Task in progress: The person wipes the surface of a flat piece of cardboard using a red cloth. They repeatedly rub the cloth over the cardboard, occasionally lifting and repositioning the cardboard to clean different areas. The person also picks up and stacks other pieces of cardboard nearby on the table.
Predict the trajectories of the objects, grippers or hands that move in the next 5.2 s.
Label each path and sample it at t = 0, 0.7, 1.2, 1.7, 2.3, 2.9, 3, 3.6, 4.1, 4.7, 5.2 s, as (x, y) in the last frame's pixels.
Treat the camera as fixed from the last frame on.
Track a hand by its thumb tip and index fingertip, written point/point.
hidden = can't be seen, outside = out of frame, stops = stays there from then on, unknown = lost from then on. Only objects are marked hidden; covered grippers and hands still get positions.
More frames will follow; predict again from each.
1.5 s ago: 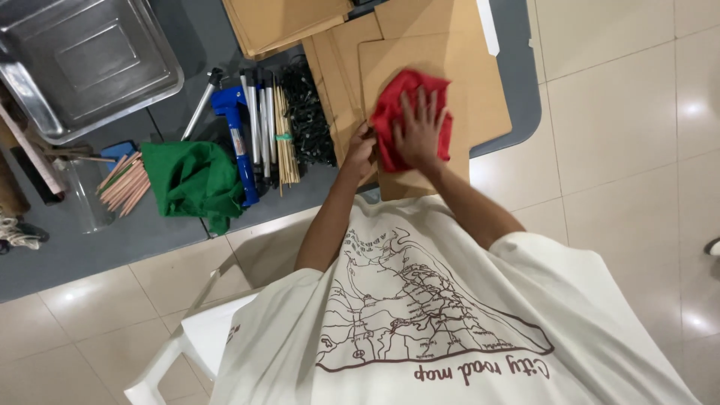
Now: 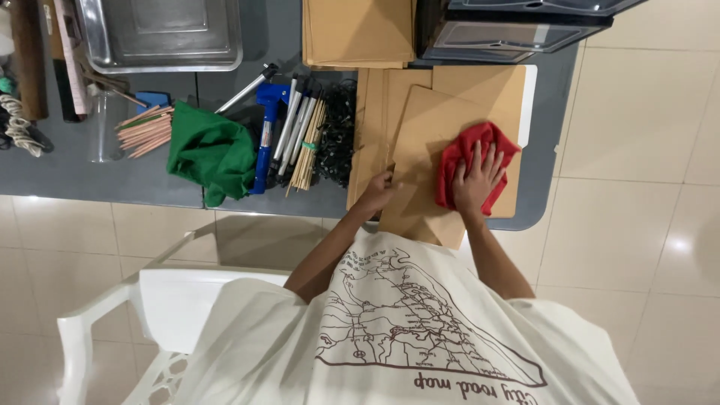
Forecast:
red cloth: (475, 166) (472, 174) (470, 176) (475, 178) (474, 186) (431, 214) (443, 215) (428, 219) (422, 174) (473, 138) (428, 169)
plain brown cardboard sheet: (433, 165) (334, 86) (359, 5) (375, 1) (363, 24) stops
brown cardboard sheet with white tab: (484, 118) (484, 118) (484, 118) (484, 118) (484, 118) (454, 150) (442, 156) (442, 165) (444, 160) (445, 162) (450, 160)
left hand: (400, 181)/(400, 179) (297, 136)/(297, 139) (321, 18)/(322, 7) (344, 22)/outside (423, 185)/(419, 174) (417, 185)/(414, 182) (408, 190)/(411, 183) (397, 182)/(407, 185) (401, 193)/(403, 180) (403, 193)/(407, 190) (399, 198)/(404, 185)
right hand: (461, 162)/(477, 142) (464, 169)/(480, 149) (463, 171)/(481, 151) (466, 175)/(485, 155) (462, 180)/(486, 163) (441, 217)/(446, 195) (452, 218)/(458, 197) (415, 217)/(425, 194) (408, 171)/(414, 151) (460, 130)/(479, 110) (412, 171)/(408, 151)

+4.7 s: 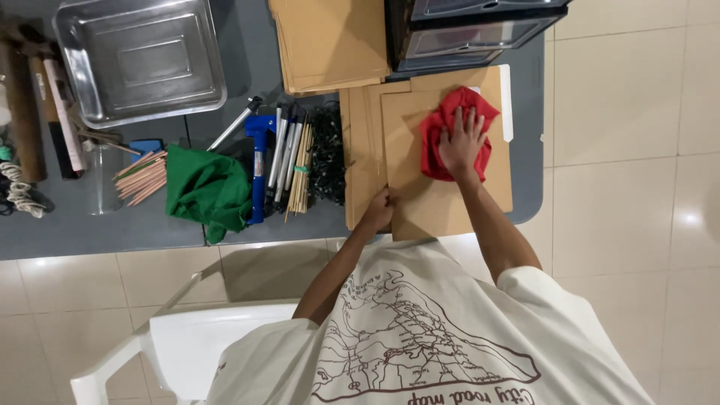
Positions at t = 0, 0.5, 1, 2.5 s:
red cloth: (457, 135) (417, 173) (452, 142) (464, 245)
brown cardboard sheet with white tab: (432, 164) (431, 168) (428, 167) (406, 161)
left hand: (397, 200)/(400, 196) (394, 205)/(396, 192) (394, 202)/(395, 203) (372, 198)/(378, 184)
right hand: (443, 129)/(458, 106) (401, 178)/(394, 159) (437, 145)/(446, 115) (474, 238)/(488, 216)

